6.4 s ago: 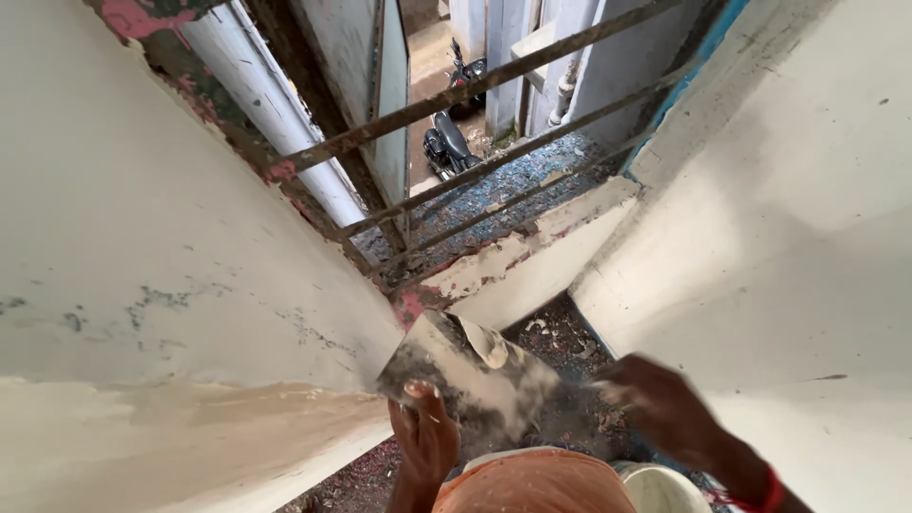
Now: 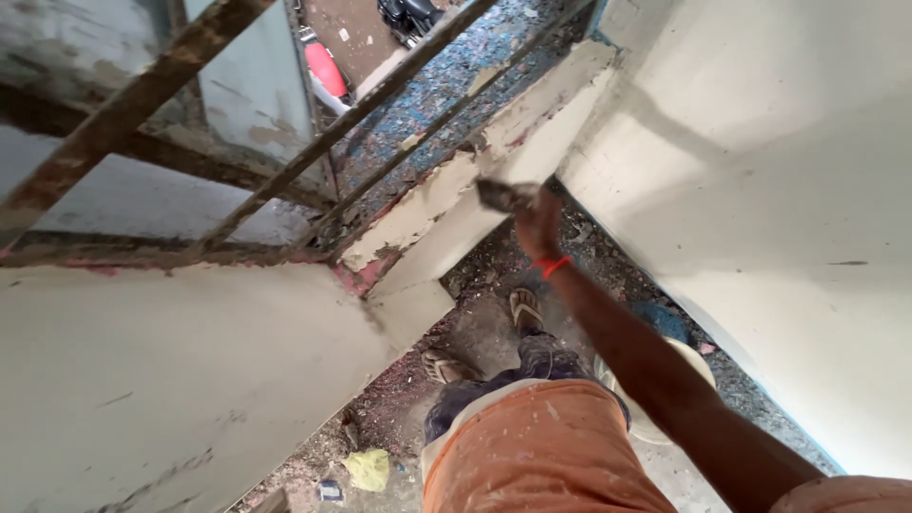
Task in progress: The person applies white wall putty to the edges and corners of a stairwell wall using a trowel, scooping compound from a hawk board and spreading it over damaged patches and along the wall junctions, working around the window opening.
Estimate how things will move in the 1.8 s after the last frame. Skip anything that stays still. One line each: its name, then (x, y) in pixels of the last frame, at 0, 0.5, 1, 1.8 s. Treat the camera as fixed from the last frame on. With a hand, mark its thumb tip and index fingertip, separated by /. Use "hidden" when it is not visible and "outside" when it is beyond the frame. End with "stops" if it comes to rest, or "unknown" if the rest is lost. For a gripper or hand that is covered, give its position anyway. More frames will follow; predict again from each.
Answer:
small metal putty blade: (509, 197) (595, 148) (590, 297) (669, 424)
right hand: (515, 197)/(512, 190) (612, 144)/(620, 139) (548, 237)/(545, 197) (665, 407)/(686, 353)

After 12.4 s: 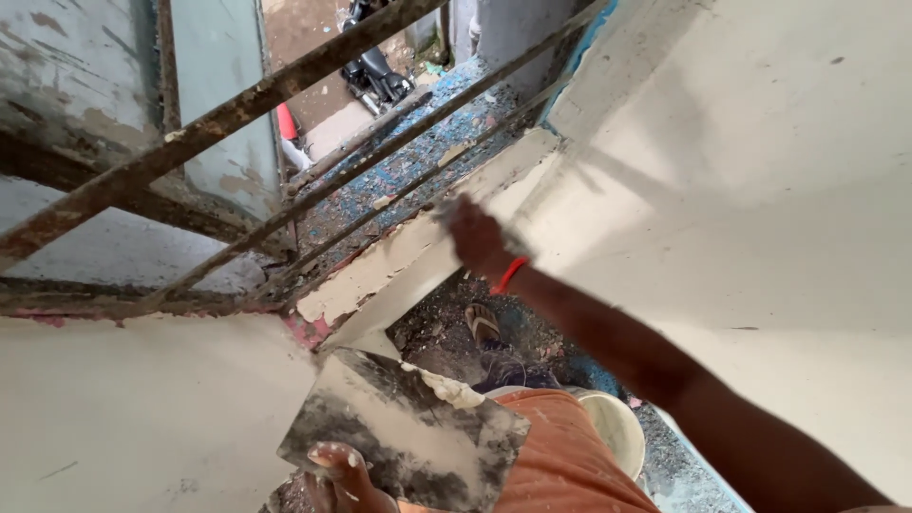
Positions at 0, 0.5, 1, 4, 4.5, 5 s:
small metal putty blade: (475, 227) (464, 325) (498, 350) (416, 302) (312, 349) (366, 394)
right hand: (473, 221)/(460, 201) (474, 326)/(444, 310) (505, 370)/(480, 357) (394, 309)/(391, 277) (335, 371)/(311, 340) (390, 413)/(377, 391)

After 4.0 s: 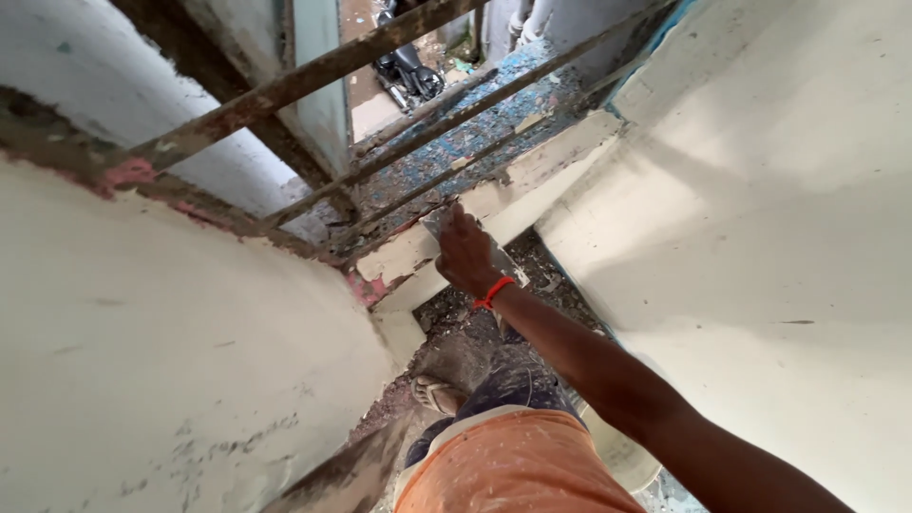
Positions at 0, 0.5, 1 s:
small metal putty blade: (470, 245) (374, 280) (476, 271)
right hand: (449, 251)/(448, 220) (394, 302)/(373, 271) (500, 286)/(484, 271)

